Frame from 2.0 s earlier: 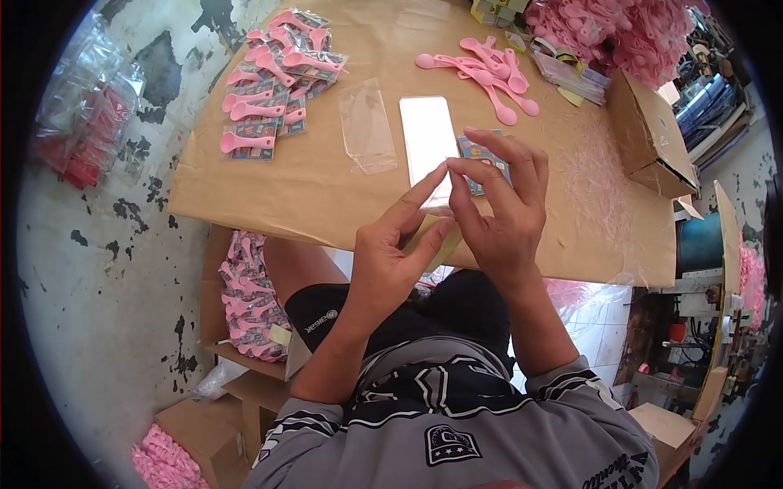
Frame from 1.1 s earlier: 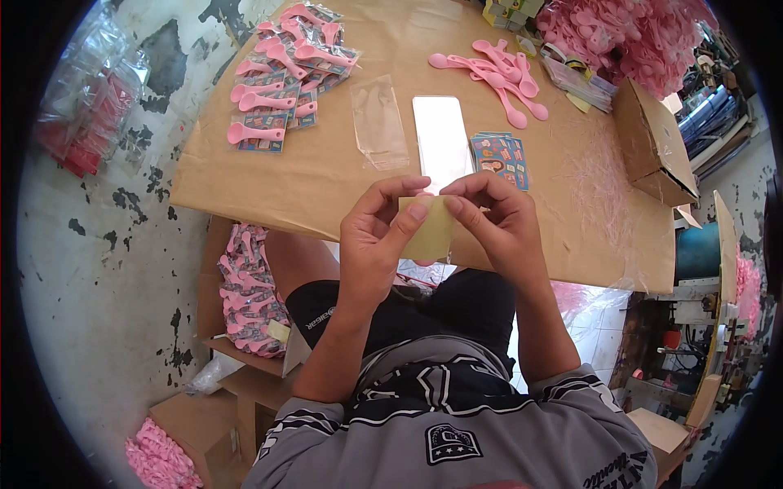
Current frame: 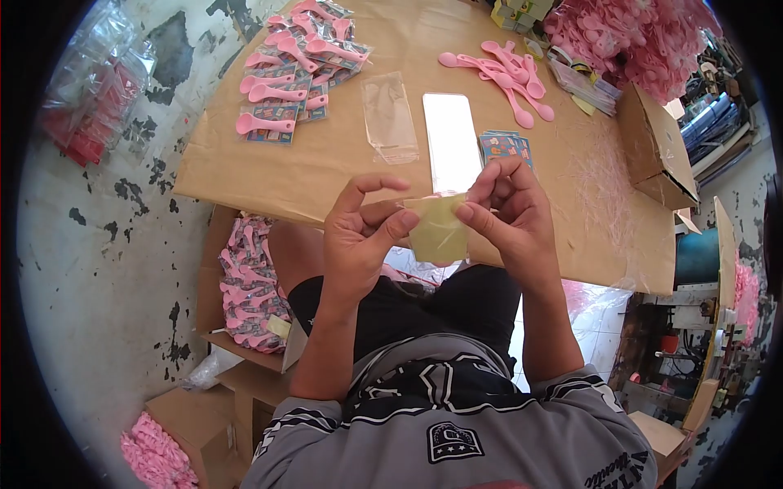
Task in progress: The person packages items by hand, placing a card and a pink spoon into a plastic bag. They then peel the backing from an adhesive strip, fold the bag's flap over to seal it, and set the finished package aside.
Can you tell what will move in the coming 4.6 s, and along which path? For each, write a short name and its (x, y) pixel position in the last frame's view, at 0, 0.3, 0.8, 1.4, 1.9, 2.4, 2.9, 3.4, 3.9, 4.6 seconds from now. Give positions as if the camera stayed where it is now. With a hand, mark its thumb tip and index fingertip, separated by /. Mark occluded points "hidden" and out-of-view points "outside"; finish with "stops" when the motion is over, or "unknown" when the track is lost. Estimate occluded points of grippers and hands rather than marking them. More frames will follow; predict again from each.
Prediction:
bagged pink spoon with card: (437, 227) (445, 219) (277, 103) (268, 117) stops
clear plastic bag: (389, 117) (389, 117) (389, 117) (382, 109) (377, 109) (388, 168) (404, 169) (402, 165) (395, 165) (394, 169)
blue picture card with yellow back: (505, 149) (505, 149) (505, 149) (514, 157) (553, 149) (507, 166) (490, 170) (504, 173) (485, 176) (468, 177)
left hand: (413, 215)/(404, 185) (430, 228)/(430, 180) (286, 122)/(282, 95) (381, 131)/(357, 131) (369, 141)/(358, 121) (380, 161)/(379, 151) (403, 165)/(403, 153) (407, 164)/(406, 150) (398, 163)/(406, 150) (399, 167)/(423, 155)
right hand: (461, 209)/(481, 180) (479, 209)/(498, 184) (546, 170)/(554, 168) (522, 163)/(530, 176) (551, 157)/(545, 161) (515, 180)/(510, 172) (498, 180)/(491, 182) (506, 188)/(505, 180) (493, 190)/(504, 179) (477, 208)/(472, 188)

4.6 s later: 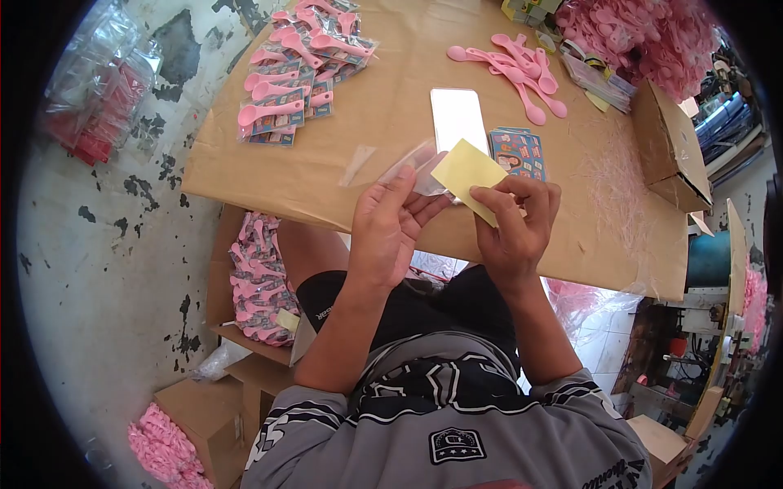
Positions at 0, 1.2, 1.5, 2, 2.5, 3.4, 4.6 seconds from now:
clear plastic bag: (398, 169) (429, 172) (448, 164) (423, 196) (406, 202) (390, 195) (323, 191)
blue picture card with yellow back: (473, 178) (443, 175) (456, 165) (426, 195) (404, 202) (382, 190) (313, 192)
pink plastic spoon: (504, 68) (504, 68) (504, 68) (504, 68) (504, 68) (504, 68) (493, 100)
left hand: (403, 167)/(428, 154) (423, 175)/(446, 168) (431, 182)/(457, 178) (411, 167)/(413, 135) (406, 178)/(415, 141) (365, 157)/(390, 152) (280, 177)/(300, 158)
right hand: (484, 209)/(479, 189) (482, 204)/(476, 186) (483, 189)/(486, 172) (453, 211)/(448, 207) (442, 218)/(449, 220) (453, 231)/(448, 221) (536, 90)/(535, 86)

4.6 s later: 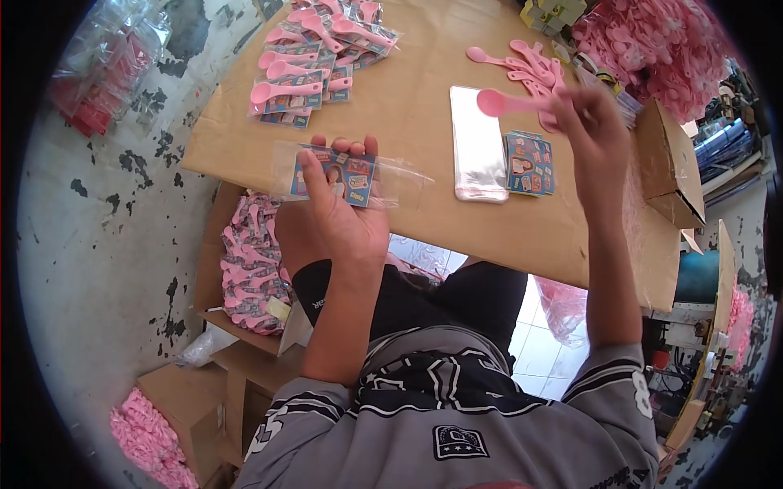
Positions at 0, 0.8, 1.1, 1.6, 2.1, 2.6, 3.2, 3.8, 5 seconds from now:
clear plastic bag: (345, 176) (439, 182) (439, 186) (431, 198) (458, 214) (487, 212) (485, 228) (482, 240) (479, 224)
blue picture card with yellow back: (334, 176) (435, 179) (433, 180) (426, 192) (449, 199) (486, 214) (481, 236) (481, 246) (479, 226)
pink plastic spoon: (516, 104) (424, 172) (424, 168) (414, 177) (444, 187) hidden hidden hidden hidden
left hand: (299, 158)/(321, 140) (414, 150)/(444, 140) (427, 152)/(455, 145) (414, 152)/(451, 147) (437, 152)/(486, 157) (477, 186)/(485, 156) (496, 213)/(491, 167) (497, 220)/(493, 164) (485, 203)/(486, 176)
right hand: (562, 100)/(561, 96) (468, 211)/(489, 207) (469, 210)/(487, 191) (467, 241)/(460, 221) (489, 222)/(477, 195) (498, 212)/(508, 160) (526, 172)/(525, 170) (525, 187)/(533, 171) (525, 203)/(520, 188)

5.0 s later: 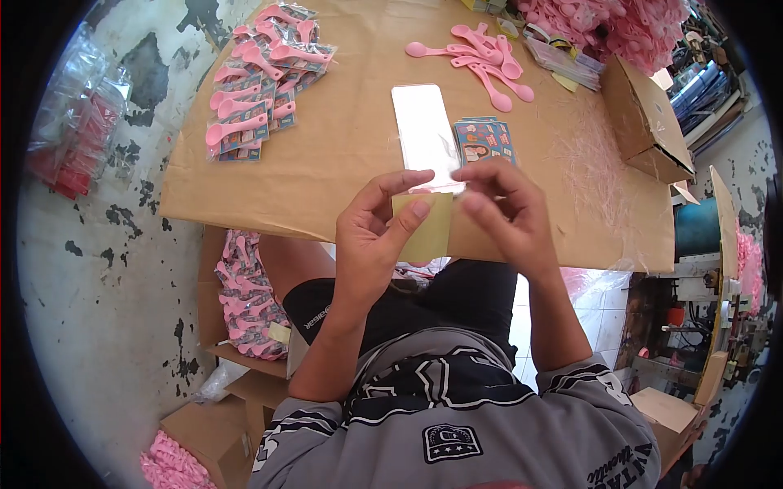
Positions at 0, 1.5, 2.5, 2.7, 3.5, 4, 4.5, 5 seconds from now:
clear plastic bag: (423, 225) (433, 231) (437, 200) (424, 188) (243, 136) stops
blue picture card with yellow back: (423, 226) (433, 231) (437, 201) (424, 190) (245, 140) stops
pile of loose pink spoons: (480, 50) (480, 50) (480, 50) (480, 50) (480, 50) (480, 50) (480, 50) (445, 46)
left hand: (424, 202)/(423, 174) (390, 201)/(396, 198) (414, 222)/(410, 184) (400, 209)/(394, 170) (271, 134)/(283, 78) (398, 179)/(428, 93) (548, 367)/(578, 326) (435, 324)/(451, 311)
right hand: (470, 193)/(464, 178) (475, 213)/(458, 207) (451, 203)/(456, 194) (452, 195)/(463, 195) (620, 144)/(616, 128) (438, 341)/(448, 177) (489, 65)/(496, 24) (435, 52)/(451, 28)

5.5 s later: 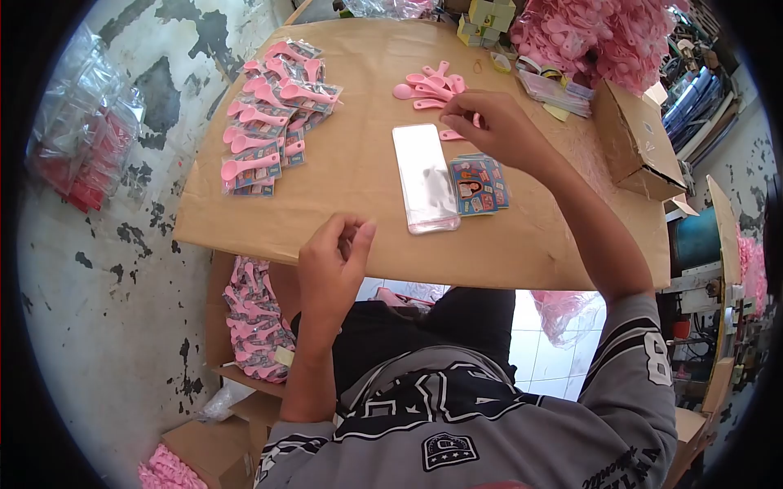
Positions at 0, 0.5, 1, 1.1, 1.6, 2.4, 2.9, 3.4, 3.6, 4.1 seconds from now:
clear plastic bag: (425, 177) (410, 167) (373, 161) (375, 151) (388, 197) (398, 186) (393, 191) (407, 175) (401, 178) (404, 224)
blue picture card with yellow back: (477, 186) (477, 186) (477, 181) (478, 179) (483, 178) (482, 187) (431, 212) (414, 184) (415, 188) (402, 222)
left hand: (369, 224)/(362, 234) (422, 182)/(392, 188) (376, 168)/(375, 166) (382, 172)/(383, 166) (377, 181)/(378, 173) (390, 178)/(391, 166) (399, 184)/(402, 166) (429, 199)/(429, 180) (433, 204)/(432, 184) (378, 183)/(368, 142)
right hand: (449, 124)/(455, 122) (497, 210)/(515, 206) (478, 184)/(496, 184) (482, 181)/(495, 182) (503, 173)/(501, 175) (495, 196)/(490, 190) (451, 218)/(449, 208) (454, 201)/(456, 197) (448, 203)/(444, 196) (428, 227)/(429, 225)

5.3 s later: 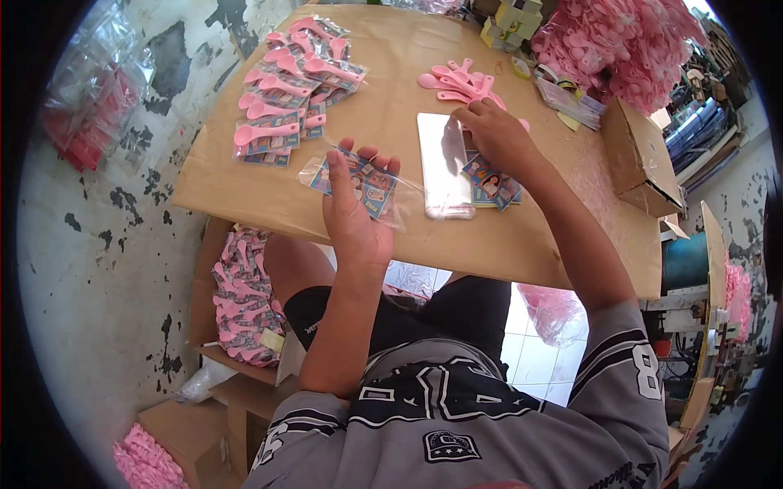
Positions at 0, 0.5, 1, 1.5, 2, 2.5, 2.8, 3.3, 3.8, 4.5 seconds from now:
clear plastic bag: (355, 185) (327, 184) (398, 185) (424, 195) (423, 213) (457, 217) (448, 224) (453, 228) (447, 223) (452, 232)
blue picture card with yellow back: (354, 182) (312, 182) (391, 179) (419, 188) (407, 195) (455, 225) (445, 234) (450, 239) (445, 230) (452, 234)
pink plastic spoon: hidden (476, 165) (409, 191) (415, 185) (407, 191) (458, 186) hidden hidden hidden (452, 201)
left hand: (330, 153)/(350, 142) (275, 167)/(295, 149) (360, 153)/(388, 141) (404, 159)/(429, 151) (390, 157)/(430, 152) (458, 191)/(459, 166) (455, 197)/(446, 158) (461, 224)/(455, 171) (447, 198)/(449, 181) (436, 208)/(439, 201)
right hand: (473, 130)/(461, 117) (516, 163)/(519, 159) (458, 219)/(466, 210) (455, 224)/(466, 182) (453, 215)/(427, 198) (467, 211)/(479, 155) (489, 186)/(504, 155) (474, 174)/(474, 162) (527, 186)/(518, 180) (479, 200)/(469, 198)

